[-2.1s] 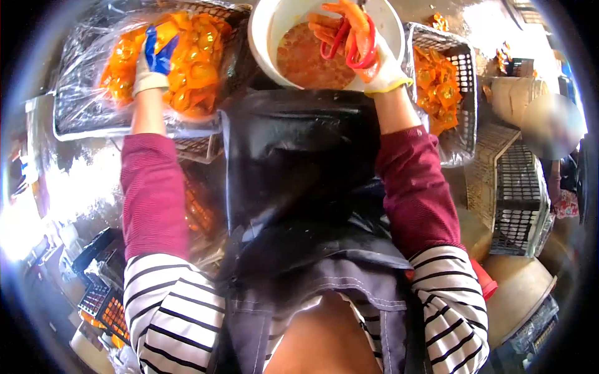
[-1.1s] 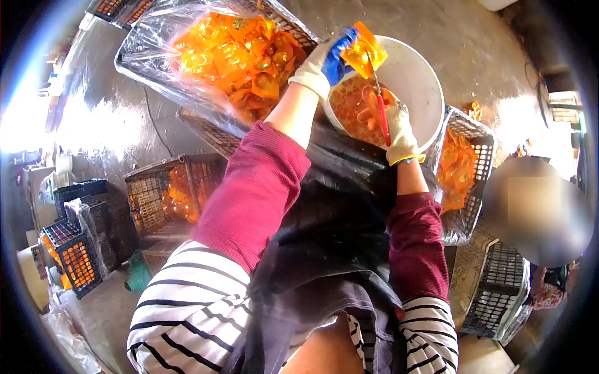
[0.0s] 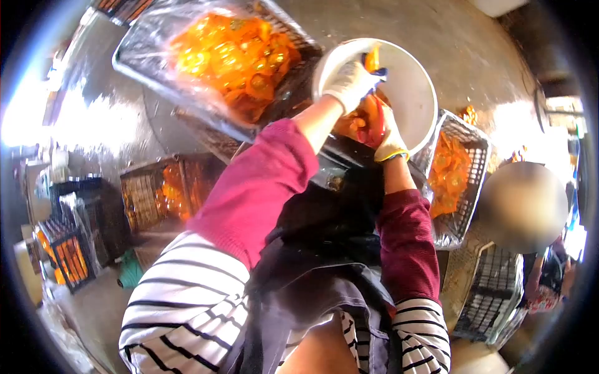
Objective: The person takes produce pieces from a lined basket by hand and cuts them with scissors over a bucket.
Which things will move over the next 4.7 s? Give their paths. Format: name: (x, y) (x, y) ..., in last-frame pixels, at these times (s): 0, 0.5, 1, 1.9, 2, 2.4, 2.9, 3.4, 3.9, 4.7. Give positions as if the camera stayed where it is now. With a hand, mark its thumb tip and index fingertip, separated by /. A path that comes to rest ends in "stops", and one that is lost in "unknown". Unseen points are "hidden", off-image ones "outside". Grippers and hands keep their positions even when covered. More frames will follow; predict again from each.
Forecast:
red-handled scissors: (376, 110) (447, 117) (380, 117) (365, 104) (368, 105) (367, 103) (369, 101) (379, 99) (440, 120) (374, 125)
orange plastic produce packet: (373, 60) (466, 109) hidden hidden hidden hidden hidden hidden hidden hidden
orange plastic produce packet: hidden hidden (264, 56) (355, 62) (352, 56) (352, 55) (357, 51) (360, 55) hidden hidden
left hand: (387, 76)/(377, 62) (263, 93)/(264, 73) (252, 46)/(256, 44) (354, 66)/(353, 53) (353, 59)/(358, 60) (337, 60)/(337, 63) (351, 45)/(360, 53) (358, 61)/(357, 51) (265, 75)/(263, 46) (295, 49)/(295, 32)
right hand: (367, 96)/(359, 98) (460, 102)/(438, 91) (379, 85)/(365, 79) (352, 93)/(346, 94) (356, 91)/(349, 90) (354, 97)/(356, 89) (363, 95)/(355, 92) (378, 99)/(377, 95) (466, 107)/(442, 93) (370, 99)/(357, 96)

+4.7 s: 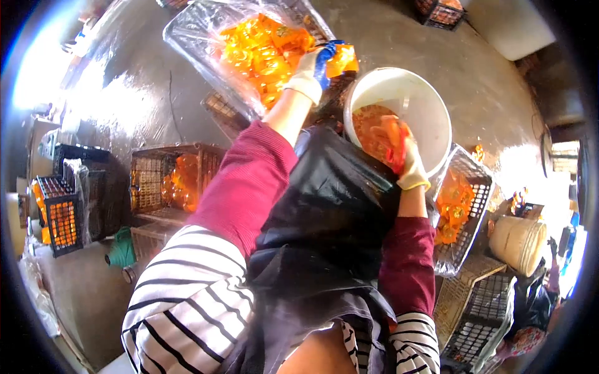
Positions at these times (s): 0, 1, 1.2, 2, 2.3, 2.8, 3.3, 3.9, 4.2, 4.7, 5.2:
red-handled scissors: (398, 145) (399, 131) (399, 131) (400, 143) (421, 139) (451, 143) (396, 145) (400, 132) (417, 147) (411, 125) (405, 116)
orange plastic produce packet: (342, 60) (394, 89) (392, 94) (407, 94) (452, 108) hidden hidden hidden hidden hidden hidden
orange plastic produce packet: hidden hidden hidden hidden hidden hidden (310, 51) (376, 76) (480, 126) hidden hidden
left hand: (339, 65)/(341, 51) (390, 90)/(390, 79) (386, 92)/(390, 80) (415, 109)/(408, 95) (351, 63)/(341, 48) (288, 72)/(286, 60) (312, 53)/(314, 46) (382, 58)/(393, 68) (487, 97)/(487, 111) (501, 214)/(503, 217) (507, 213)/(503, 203)
right hand: (398, 122)/(386, 118) (394, 122)/(391, 118) (396, 123)/(389, 121) (399, 125)/(389, 126) (437, 119)/(419, 113) (470, 139)/(455, 115) (401, 122)/(388, 116) (392, 125)/(388, 118) (431, 134)/(423, 123) (413, 114)/(410, 117) (405, 113)/(402, 111)

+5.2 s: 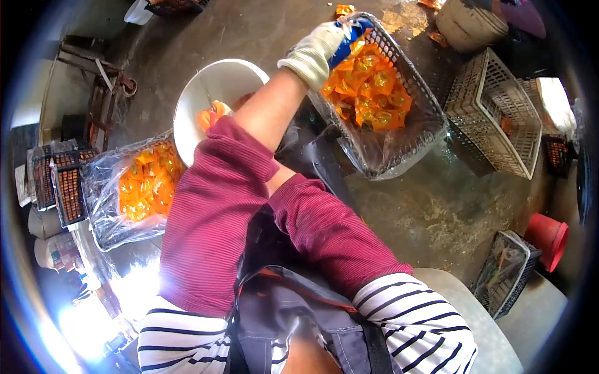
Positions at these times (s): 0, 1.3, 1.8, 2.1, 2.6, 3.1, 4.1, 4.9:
red-handled scissors: (214, 114) (216, 136) (218, 132) (215, 134) (207, 137) (238, 115) (235, 123) (193, 136)
orange plastic produce packet: hidden (171, 136) (187, 125) (191, 121) (193, 108) (200, 96) hidden hidden
left hand: (364, 30)/(355, 27) (170, 144)/(163, 128) (183, 138)/(185, 136) (179, 130)/(178, 125) (183, 118)/(192, 115) (174, 125)/(173, 120) (157, 153)/(151, 146) (118, 244)/(106, 242)
right hand: (210, 114)/(208, 116) (205, 141)/(208, 135) (206, 141)/(210, 132) (208, 144)/(210, 141) (197, 139)/(201, 143) (226, 109)/(227, 105) (219, 96)/(205, 105) (179, 121)/(178, 132)

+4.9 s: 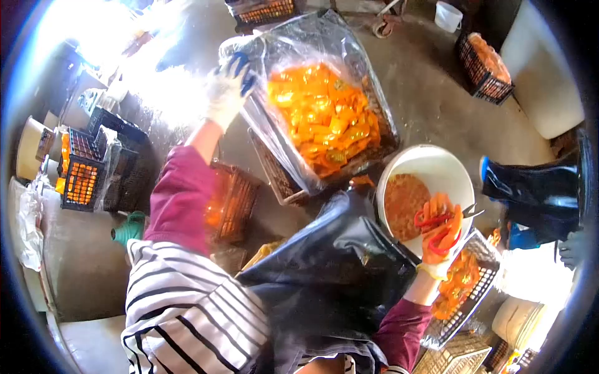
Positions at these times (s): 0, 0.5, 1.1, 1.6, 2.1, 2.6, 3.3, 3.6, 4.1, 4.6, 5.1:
red-handled scissors: (447, 224) (441, 217) (434, 203) (433, 197) (432, 199) (438, 198) (434, 187) (441, 204) (448, 193) (437, 199) (434, 209)
clear plastic basket liner: (309, 98) (314, 102) (310, 114) (310, 108) (311, 104) (316, 111) (306, 91) (307, 104) (332, 97) (315, 95) (313, 103)
left hand: (248, 83)/(246, 61) (295, 72)/(295, 40) (280, 48)/(278, 35) (275, 40)/(272, 30) (262, 41)/(258, 32) (249, 41)/(245, 33) (230, 29)/(224, 18) (315, 81)/(320, 65) (300, 26)/(327, 5) (273, 61)/(280, 65) (249, 60)/(254, 62)
right hand: (458, 207)/(446, 203) (452, 201)/(440, 192) (443, 187)/(427, 177) (440, 183)/(429, 176) (443, 184)/(432, 176) (449, 182)/(439, 173) (447, 180)/(435, 163) (447, 188)/(438, 179) (455, 176)/(445, 170) (436, 196)/(435, 175) (444, 199)/(431, 184)

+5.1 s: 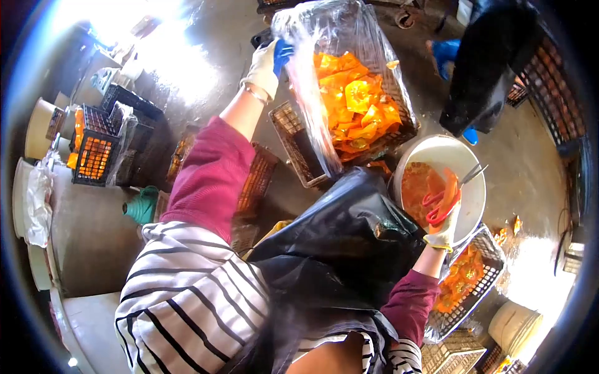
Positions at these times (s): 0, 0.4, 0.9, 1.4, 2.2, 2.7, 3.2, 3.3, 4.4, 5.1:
red-handled scissors: (449, 196) (450, 200) (438, 194) (434, 196) (444, 203) (453, 214) (450, 208) (450, 211) (441, 211) (446, 205)
orange plastic produce packet: hidden hidden hidden hidden hidden hidden hidden (350, 102) (439, 169) (454, 164)
clear plastic basket liner: (342, 84) (351, 91) (326, 90) (328, 84) (333, 94) stops
left hand: (280, 38)/(286, 41) (321, 59)/(323, 66) (213, 41)/(220, 39) (263, 53)/(257, 57) (270, 133)/(270, 132) (364, 114)/(371, 91) (363, 108)/(354, 96) (348, 91)/(343, 87) (440, 140)/(439, 141) (445, 161)/(450, 148)
right hand: (459, 187)/(448, 172) (458, 188)/(448, 175) (445, 182)/(436, 171) (441, 191)/(432, 183) (450, 195)/(443, 180) (464, 205)/(451, 193) (458, 203)/(451, 190) (458, 206)/(451, 194) (433, 201)/(432, 195) (441, 201)/(442, 195)

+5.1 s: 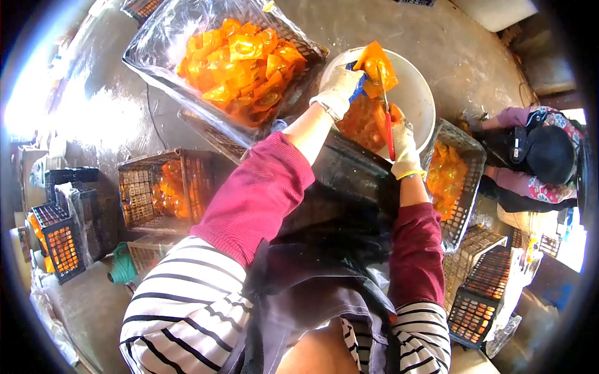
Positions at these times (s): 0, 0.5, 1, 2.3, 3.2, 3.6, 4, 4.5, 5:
red-handled scissors: (387, 114) (387, 118) (392, 116) (407, 121) (423, 118) (403, 123) (388, 129) (389, 117) (384, 115)
orange plastic produce packet: (376, 69) (386, 83) (383, 74) (411, 68) hidden hidden hidden hidden hidden
orange plastic produce packet: hidden hidden hidden hidden hidden (261, 37) (363, 81) (385, 78) (376, 79)
left hand: (364, 70)/(365, 56) (368, 84)/(361, 72) (380, 73)/(375, 65) (375, 93)/(377, 88) (255, 56)/(254, 43) (261, 36)/(262, 33) (360, 62)/(361, 62) (369, 80)/(373, 77) (356, 75)/(351, 69)
right hand: (380, 112)/(379, 105) (379, 109)/(383, 104) (383, 108)/(378, 106) (409, 110)/(405, 102) (444, 104)/(425, 88) (408, 102)/(392, 98) (378, 123)/(378, 117) (382, 112)/(386, 105) (378, 112)/(377, 106)

